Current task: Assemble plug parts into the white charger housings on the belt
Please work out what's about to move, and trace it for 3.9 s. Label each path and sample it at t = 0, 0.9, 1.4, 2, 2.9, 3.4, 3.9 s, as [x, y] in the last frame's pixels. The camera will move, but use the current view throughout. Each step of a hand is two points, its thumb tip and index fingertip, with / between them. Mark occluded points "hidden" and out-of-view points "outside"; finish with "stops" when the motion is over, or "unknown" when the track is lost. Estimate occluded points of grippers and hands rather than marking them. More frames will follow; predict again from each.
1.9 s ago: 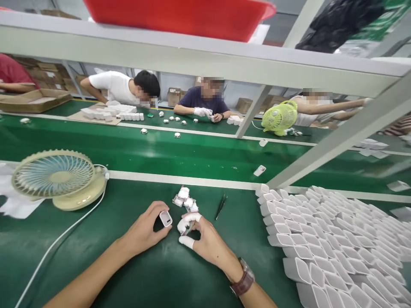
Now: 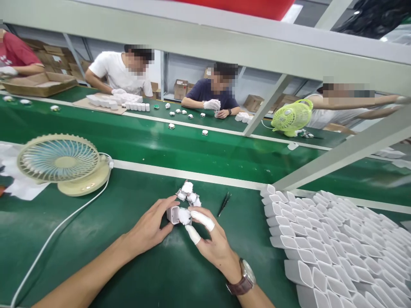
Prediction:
white charger housing: [173, 215] [164, 216] [173, 216] [180, 217] [229, 233] [241, 175] [341, 206]
left hand: [170, 219]/[177, 195] [169, 221]/[179, 197] [173, 224]/[180, 200] [182, 230]/[182, 203] [180, 221]/[178, 205] [181, 161]/[177, 155] [206, 174]/[197, 172]
right hand: [193, 226]/[190, 210] [191, 228]/[187, 208] [187, 228]/[189, 205] [185, 228]/[185, 204] [180, 228]/[181, 205] [205, 208]/[206, 193] [193, 202]/[196, 201]

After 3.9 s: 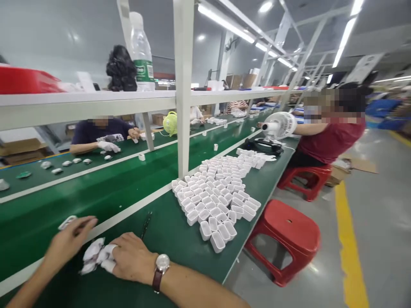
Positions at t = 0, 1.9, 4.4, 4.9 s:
white charger housing: hidden [87, 305] hidden outside
left hand: [99, 223]/[99, 224] outside/[79, 299] unknown
right hand: [102, 264]/[108, 257] [133, 232]/[130, 231] [137, 271]/[145, 249] [139, 246]/[144, 242]

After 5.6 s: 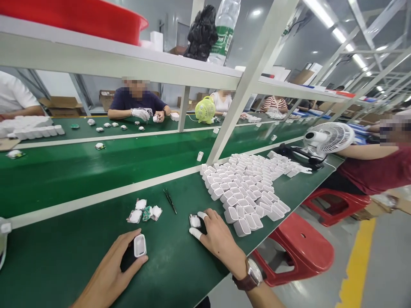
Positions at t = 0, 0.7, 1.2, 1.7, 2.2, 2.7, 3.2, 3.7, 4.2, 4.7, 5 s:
white charger housing: [139, 246] [109, 242] [99, 236] [100, 236] [104, 234] [103, 234] [105, 233] [110, 239] [108, 237] [105, 236] [114, 229]
white plug circuit module: [195, 221] [135, 219] [130, 229] [129, 230] [130, 228] [129, 230] [129, 231] hidden hidden hidden hidden
left hand: [140, 251]/[140, 227] [125, 240]/[121, 219] [119, 236]/[113, 215] [122, 237]/[116, 216] [124, 237]/[117, 215] [124, 237]/[118, 216] [124, 238]/[118, 216] [132, 246]/[127, 221] [127, 244]/[129, 221] [124, 243]/[128, 221] [119, 231]/[119, 219]
right hand: [195, 226]/[198, 223] [147, 222]/[134, 204] [143, 231]/[129, 218] [144, 232]/[127, 216] [143, 231]/[126, 215] [142, 232]/[125, 218] [142, 233]/[126, 217] [134, 243]/[120, 229] [132, 239]/[126, 222] [130, 240]/[122, 221] [139, 236]/[129, 217]

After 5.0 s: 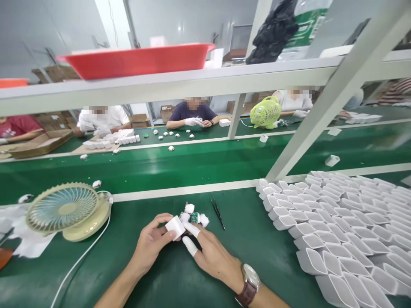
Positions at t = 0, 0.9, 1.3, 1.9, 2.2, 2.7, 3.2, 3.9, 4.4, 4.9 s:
white charger housing: [175, 228] [230, 173] stops
white charger housing: hidden [318, 263] [317, 262] [225, 203] [166, 210] [176, 219] [177, 221] stops
white plug circuit module: hidden hidden hidden hidden hidden [207, 214] [207, 214] [209, 211] [215, 214] [219, 215]
white plug circuit module: [97, 184] [97, 184] [97, 184] [97, 184] [97, 184] [97, 184] [97, 184] [153, 178] [198, 203] [202, 205]
left hand: [174, 229]/[173, 218] [191, 177]/[187, 174] [301, 266]/[310, 260] [228, 210]/[228, 208] [170, 211]/[170, 213] [176, 226]/[177, 213] [187, 205]/[189, 194] [160, 177]/[155, 171] [201, 205]/[201, 194] [186, 227]/[185, 209]
right hand: [188, 239]/[181, 218] [194, 229]/[192, 212] [195, 224]/[193, 209] [195, 227]/[193, 209] [188, 228]/[186, 211] [200, 218]/[200, 197] [214, 222]/[209, 208] [213, 216]/[208, 209] [215, 221]/[211, 209] [220, 218]/[213, 210]

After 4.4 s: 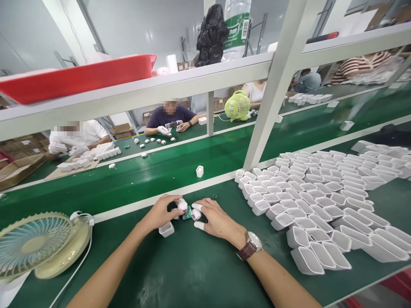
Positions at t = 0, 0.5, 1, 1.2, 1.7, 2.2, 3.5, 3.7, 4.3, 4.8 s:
white charger housing: [166, 229] [167, 228] [175, 235] [176, 236] [172, 231] [172, 235] [176, 238] [177, 235] [176, 234] [172, 232]
white plug circuit module: [196, 214] [198, 215] [184, 214] [173, 215] [161, 231] [162, 234] hidden hidden hidden [158, 234]
left hand: [182, 208]/[182, 197] [169, 234]/[167, 215] [170, 246]/[169, 223] [169, 247]/[167, 227] [162, 239]/[156, 218] [163, 241]/[156, 219] [166, 248]/[162, 223] [161, 248]/[164, 224] [161, 243]/[163, 222] [159, 238]/[158, 226]
right hand: [198, 221]/[192, 210] [200, 217]/[193, 210] [189, 219]/[183, 204] [178, 220]/[174, 201] [174, 233]/[163, 216] [177, 237]/[162, 220] [170, 246]/[159, 231] [168, 242]/[163, 221] [164, 241]/[163, 224] [172, 236]/[162, 222]

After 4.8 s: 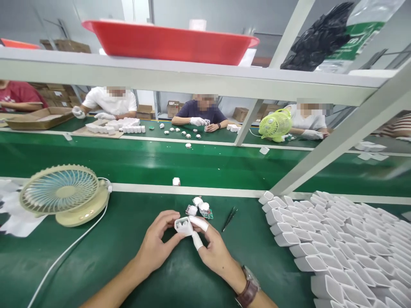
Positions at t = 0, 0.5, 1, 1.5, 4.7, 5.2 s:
white charger housing: [183, 227] [194, 228] [198, 224] [232, 236] [296, 157] [296, 157]
left hand: [182, 231]/[181, 218] [183, 224]/[184, 222] [184, 219]/[186, 230] [188, 222]/[188, 233] unknown
right hand: [194, 234]/[187, 216] [191, 235]/[188, 216] [189, 234]/[187, 226] [193, 233]/[190, 222] unknown

